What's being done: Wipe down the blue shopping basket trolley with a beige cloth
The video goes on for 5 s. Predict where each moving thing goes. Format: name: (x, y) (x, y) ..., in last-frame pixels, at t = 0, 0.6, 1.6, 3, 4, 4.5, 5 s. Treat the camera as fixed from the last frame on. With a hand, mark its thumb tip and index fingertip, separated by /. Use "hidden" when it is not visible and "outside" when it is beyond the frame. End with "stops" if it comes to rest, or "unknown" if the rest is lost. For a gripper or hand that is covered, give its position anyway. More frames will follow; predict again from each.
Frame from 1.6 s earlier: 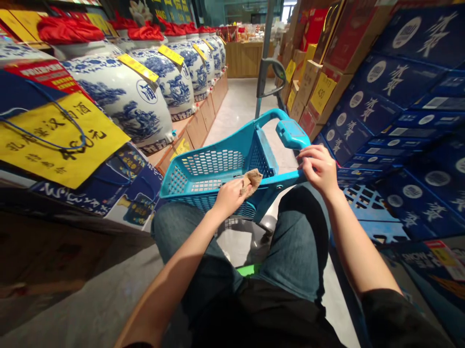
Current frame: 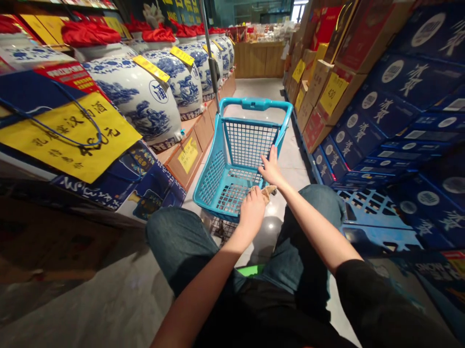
blue shopping basket trolley: (241, 169) (247, 169) (254, 187) (249, 200) (245, 214) stops
beige cloth: (267, 192) (243, 217) (225, 198) (215, 143) (226, 139) (218, 146) (237, 146)
left hand: (257, 198)/(257, 187) (229, 221)/(244, 207) (219, 206)/(227, 196) (205, 156)/(212, 143) (219, 146)/(220, 145) (218, 147)/(214, 139) (227, 147)/(229, 137)
right hand: (260, 164)/(259, 153) (270, 165)/(263, 154) (284, 182)/(276, 182) (230, 151)/(225, 136) (230, 163)/(226, 141) (220, 156)/(213, 143) (243, 146)/(240, 144)

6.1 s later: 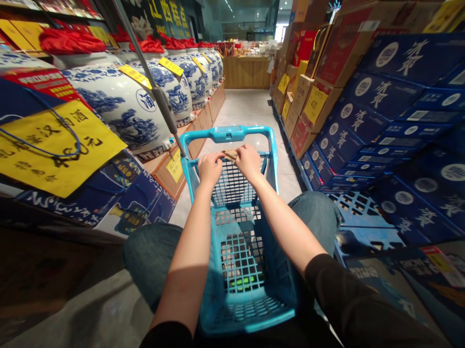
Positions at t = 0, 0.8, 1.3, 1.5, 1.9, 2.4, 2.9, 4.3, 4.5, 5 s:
beige cloth: (230, 155) (228, 151) (232, 151) (223, 153) (222, 154) (224, 155) (226, 155) (223, 153) (242, 150) (245, 150)
right hand: (237, 155)/(233, 155) (233, 156)/(227, 154) (238, 155)/(232, 155) (232, 158)/(224, 158) (231, 159)/(224, 158) (231, 159)/(224, 158) (234, 157)/(228, 158) (230, 157)/(224, 157) (244, 152)/(239, 153) (246, 152)/(243, 153)

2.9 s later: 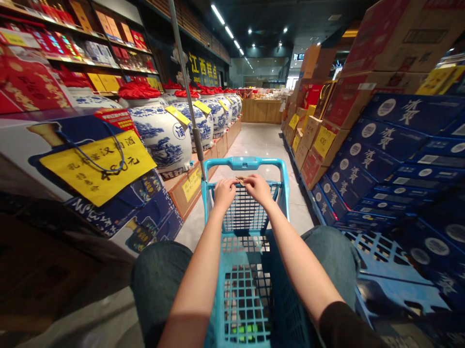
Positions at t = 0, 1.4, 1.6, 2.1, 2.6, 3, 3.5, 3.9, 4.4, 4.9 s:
beige cloth: (242, 181) (239, 179) (256, 177) (259, 177) (257, 177) (258, 177) (259, 178) (256, 178) (252, 185) (255, 185)
right hand: (249, 184)/(243, 184) (245, 183)/(239, 182) (258, 179)/(254, 180) (260, 179)/(257, 180) (257, 181)/(254, 181) (259, 180)/(255, 181) (257, 180)/(253, 181) stops

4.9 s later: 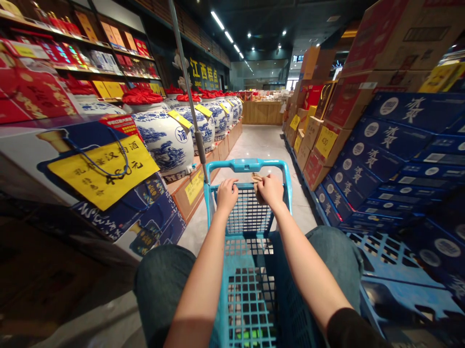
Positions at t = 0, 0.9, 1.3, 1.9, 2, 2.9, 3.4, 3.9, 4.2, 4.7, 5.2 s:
beige cloth: (258, 187) (246, 182) (240, 185) (249, 187) (261, 187) (248, 185) (249, 182) (252, 181) (242, 183) (243, 182) (247, 182)
right hand: (257, 182)/(255, 180) (249, 186)/(247, 184) (244, 187)/(240, 185) (253, 184)/(249, 184) (261, 181)/(258, 184) (252, 184)/(248, 184) (253, 183)/(250, 184) (255, 183)/(253, 184) (246, 186)/(244, 184) stops

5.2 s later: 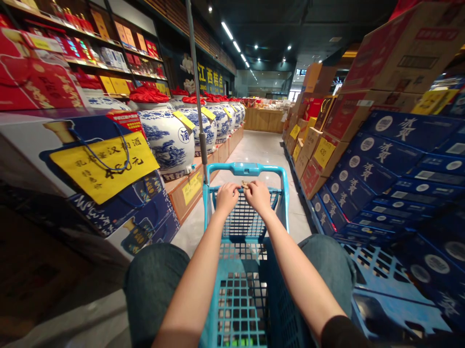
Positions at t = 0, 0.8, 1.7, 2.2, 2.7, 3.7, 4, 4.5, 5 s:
right hand: (248, 188)/(246, 188) (252, 187)/(250, 189) (242, 191)/(242, 189) (243, 188)/(242, 188) (242, 190)/(240, 188) (243, 190)/(240, 188) (254, 187)/(252, 188) stops

